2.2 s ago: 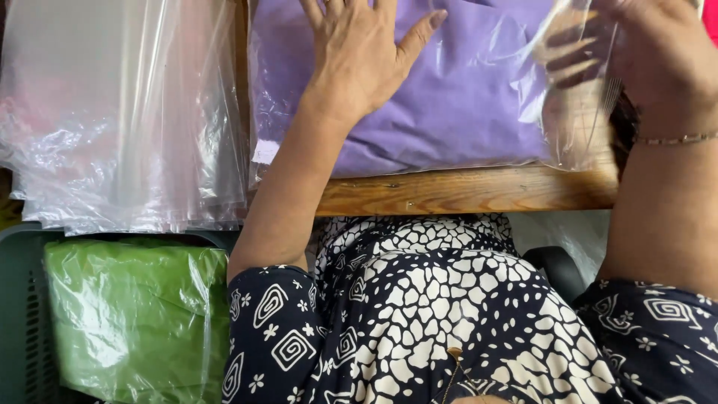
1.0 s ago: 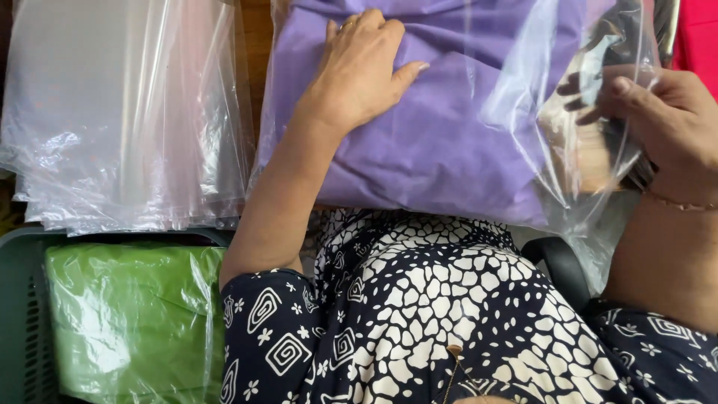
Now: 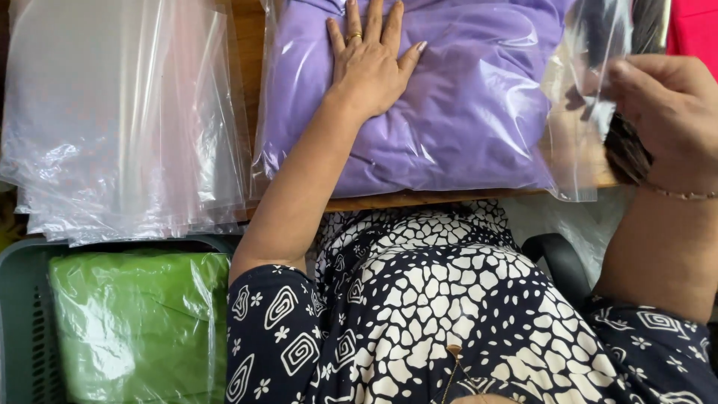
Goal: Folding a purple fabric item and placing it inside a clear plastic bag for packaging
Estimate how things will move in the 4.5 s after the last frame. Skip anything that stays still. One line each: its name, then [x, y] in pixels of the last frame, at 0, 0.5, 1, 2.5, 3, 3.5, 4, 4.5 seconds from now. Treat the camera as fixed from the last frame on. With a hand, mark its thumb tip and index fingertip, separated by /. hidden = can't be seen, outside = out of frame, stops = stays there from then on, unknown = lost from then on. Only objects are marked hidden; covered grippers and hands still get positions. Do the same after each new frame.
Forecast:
clear plastic bag with purple fabric: [421, 84] [421, 84] [388, 58] [385, 80] [376, 73] [381, 76] [373, 74] [372, 74]
left hand: [421, 43]/outside [496, 88]/[466, 12] [499, 47]/outside unknown
right hand: [614, 70]/[608, 96] [533, 169]/[512, 164] [519, 125]/[523, 119] outside outside outside/[502, 0] outside outside

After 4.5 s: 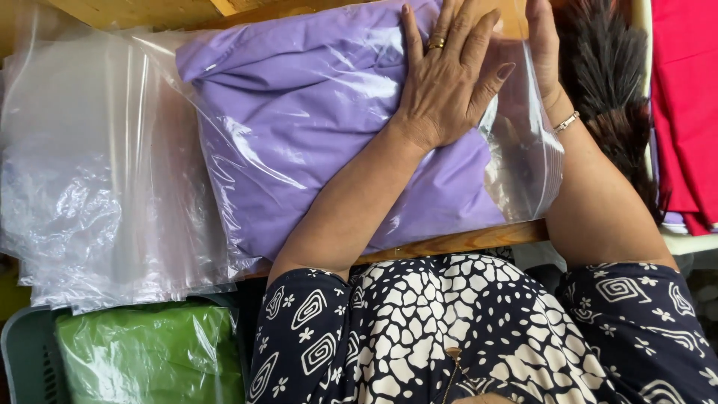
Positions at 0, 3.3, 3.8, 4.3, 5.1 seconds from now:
clear plastic bag with purple fabric: [353, 132] hidden [383, 175] [370, 190] [375, 172]
right hand: outside/[447, 16] [522, 226]/[558, 176] [536, 244]/[538, 178] [402, 245]/[431, 148] [401, 236]/[426, 148]

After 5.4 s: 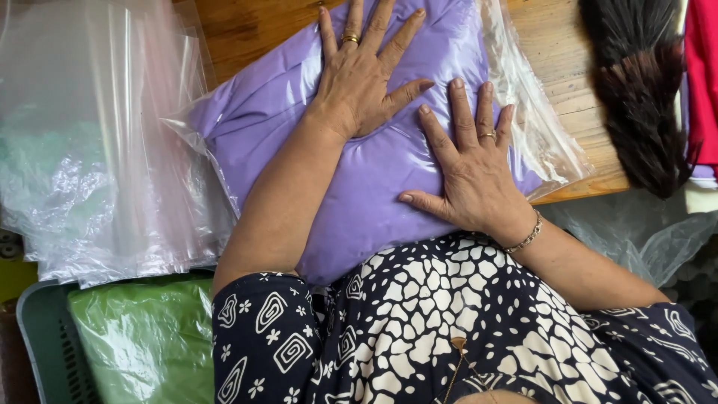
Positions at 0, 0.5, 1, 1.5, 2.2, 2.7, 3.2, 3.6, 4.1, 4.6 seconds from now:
clear plastic bag with purple fabric: [370, 135] [367, 134] [369, 135] [372, 133] [374, 140] [366, 155] [371, 136] [368, 124] [388, 126] [384, 121]
left hand: [431, 79]/[421, 12] [434, 89]/[421, 13] [437, 92]/[422, 16] [423, 73]/[421, 14] [405, 63]/[401, 2] [415, 85]/[408, 8] unknown
right hand: [400, 200]/[420, 108] [420, 181]/[432, 107] [420, 195]/[436, 107] [395, 189]/[405, 108] [399, 178]/[417, 98] [399, 174]/[419, 97] [399, 178]/[419, 101] [409, 186]/[421, 101] [522, 16]/[534, 13] outside

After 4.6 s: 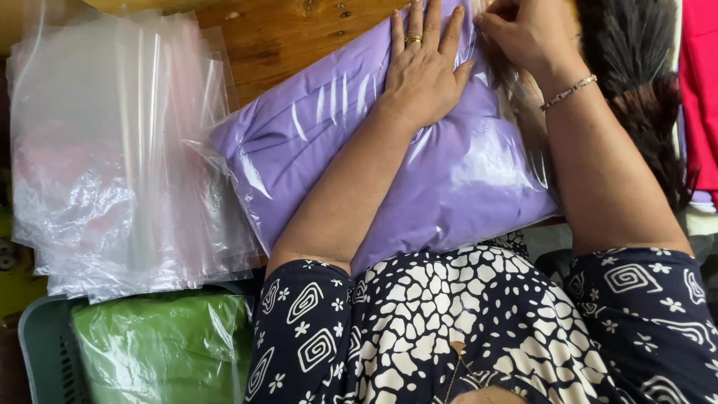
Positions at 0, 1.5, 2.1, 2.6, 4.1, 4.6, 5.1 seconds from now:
left hand: [473, 59]/[457, 5] outside outside outside [513, 0]/[482, 6] [501, 1]/outside [515, 7]/outside
right hand: [481, 14]/[494, 22] [480, 20]/[482, 28] [484, 16]/[512, 14] [469, 45]/[471, 9] outside/[533, 1] unknown

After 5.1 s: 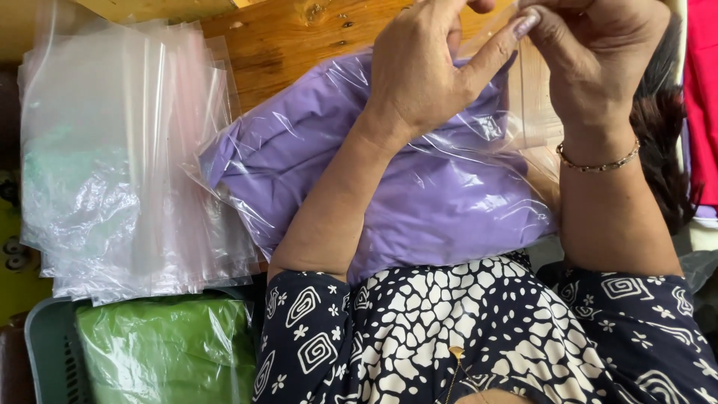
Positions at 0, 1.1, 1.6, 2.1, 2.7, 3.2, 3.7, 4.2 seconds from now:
left hand: [514, 32]/[488, 22] [491, 12]/[451, 55] [493, 28]/[477, 56] [496, 18]/[487, 36] [499, 19]/[480, 46] [488, 14]/[463, 49] [502, 28]/[486, 38] [474, 10]/[441, 42]
right hand: [517, 21]/[521, 13] [499, 49]/[503, 28] [498, 48]/[506, 40] [498, 44]/[520, 42] [505, 36]/[511, 32] [501, 46]/[499, 41] [502, 45]/[503, 39] [497, 52]/[492, 40]

